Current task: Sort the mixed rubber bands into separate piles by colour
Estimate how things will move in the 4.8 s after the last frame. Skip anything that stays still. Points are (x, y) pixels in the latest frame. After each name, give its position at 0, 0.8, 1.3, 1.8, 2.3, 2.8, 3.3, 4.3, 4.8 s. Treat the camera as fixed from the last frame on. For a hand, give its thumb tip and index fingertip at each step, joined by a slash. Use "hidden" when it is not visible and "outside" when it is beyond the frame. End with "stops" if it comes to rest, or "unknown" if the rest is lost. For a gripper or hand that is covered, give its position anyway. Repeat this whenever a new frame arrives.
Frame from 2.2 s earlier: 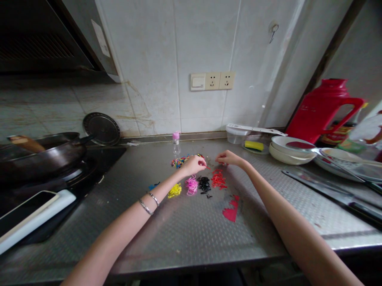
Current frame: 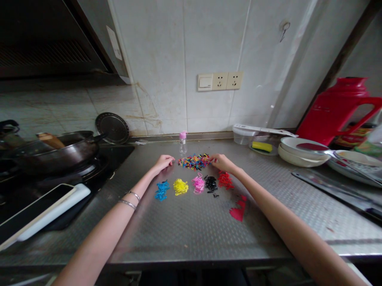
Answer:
red rubber band: (208, 160) (212, 158) (222, 166) hidden hidden hidden hidden hidden hidden
blue rubber band: hidden hidden hidden (185, 164) (185, 162) (170, 166) (164, 180) hidden hidden
left hand: (173, 159)/(175, 161) (173, 160)/(175, 161) (178, 161)/(179, 161) (183, 166)/(185, 166) (185, 163)/(186, 164) (170, 166)/(172, 166) (162, 182)/(164, 181) (168, 162)/(168, 167) (167, 163)/(167, 168)
right hand: (214, 164)/(208, 162) (216, 161)/(211, 159) (228, 166)/(223, 166) (222, 165)/(218, 165) (218, 164)/(216, 166) (212, 164)/(208, 161) (211, 162)/(207, 161) (212, 160)/(208, 159) (215, 159)/(209, 157)

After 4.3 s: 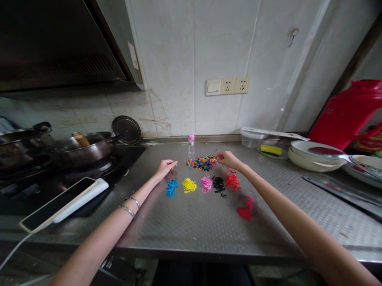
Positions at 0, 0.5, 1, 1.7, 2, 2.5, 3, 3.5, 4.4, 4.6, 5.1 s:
blue rubber band: hidden hidden hidden hidden hidden (193, 168) (185, 166) (174, 177) hidden hidden hidden
left hand: (177, 161)/(176, 167) (177, 162)/(176, 167) (176, 162)/(176, 167) (176, 162)/(176, 167) (178, 164)/(177, 166) (193, 167)/(190, 169) (185, 166)/(185, 167) (175, 176)/(173, 178) (175, 163)/(174, 167) stops
right hand: (220, 161)/(216, 160) (222, 160)/(217, 158) (194, 172)/(186, 169) (204, 163)/(199, 161) (221, 163)/(217, 161) (222, 167)/(217, 166) (222, 167)/(217, 166) (224, 167)/(219, 165) (217, 166)/(213, 163) (217, 166)/(213, 165) (215, 166)/(215, 166)

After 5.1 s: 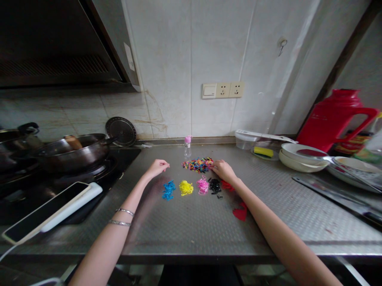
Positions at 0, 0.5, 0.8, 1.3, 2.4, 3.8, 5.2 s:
red rubber band: hidden (208, 165) (218, 165) (226, 170) hidden hidden hidden
left hand: (170, 165)/(169, 168) (170, 166)/(170, 169) (170, 167)/(170, 170) (171, 169)/(171, 171) (186, 167)/(187, 167) (188, 169)/(189, 170) (187, 172)/(188, 172)
right hand: (211, 168)/(212, 168) (211, 167)/(212, 168) (218, 165)/(217, 165) (228, 170)/(228, 171) (226, 168)/(225, 170) (225, 169)/(224, 171) (222, 169)/(222, 170)

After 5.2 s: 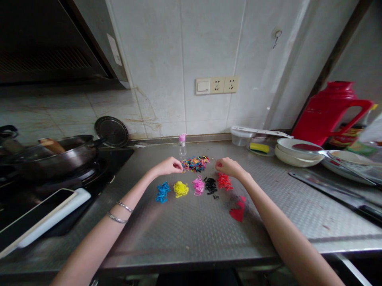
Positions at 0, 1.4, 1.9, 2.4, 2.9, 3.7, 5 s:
black rubber band: hidden (182, 170) (182, 171) (187, 169) (209, 178) hidden hidden
red rubber band: hidden (204, 164) (213, 168) hidden hidden hidden hidden
left hand: (182, 172)/(182, 173) (178, 170)/(179, 171) (179, 171)/(183, 171) (186, 170)/(188, 171) (208, 180)/(209, 180) (179, 157)/(180, 158) (180, 165)/(181, 165)
right hand: (218, 168)/(217, 169) (210, 167)/(205, 167) (215, 168)/(210, 170) (218, 162)/(214, 161) (211, 163)/(211, 162) (210, 162)/(211, 163) (207, 170)/(203, 172)

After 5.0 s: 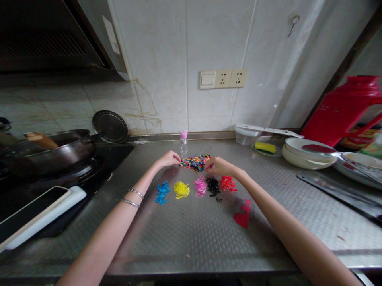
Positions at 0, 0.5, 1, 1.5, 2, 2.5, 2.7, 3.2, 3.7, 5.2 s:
pink rubber band: hidden (181, 163) (180, 159) (189, 166) (202, 183) hidden hidden hidden hidden hidden
pink rubber band: hidden hidden hidden hidden hidden hidden hidden (179, 163) (177, 162) (201, 180)
left hand: (181, 164)/(181, 163) (182, 164)/(180, 164) (181, 159)/(180, 158) (189, 165)/(190, 165) (201, 184)/(203, 183) (194, 171)/(196, 171) (187, 170)/(187, 170) (180, 162)/(180, 162) (178, 161)/(178, 162) (201, 182)/(202, 182)
right hand: (210, 170)/(205, 172) (210, 170)/(206, 171) (211, 169)/(207, 170) (216, 163)/(212, 163) (215, 164)/(209, 161) (210, 166)/(204, 164) (210, 166)/(206, 164) (210, 164)/(206, 164) (207, 162)/(205, 161) (214, 156)/(211, 156)

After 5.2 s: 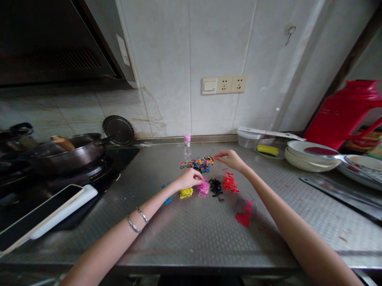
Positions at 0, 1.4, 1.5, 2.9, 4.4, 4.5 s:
left hand: (204, 182)/(205, 183) (172, 161)/(173, 164) (172, 161)/(173, 164) (172, 163)/(173, 166) (182, 167)/(182, 167) (182, 167)/(182, 168)
right hand: (217, 158)/(214, 158) (214, 164)/(212, 163) (214, 164)/(212, 164) (206, 165)/(203, 163) (217, 164)/(213, 163) (218, 164)/(214, 163)

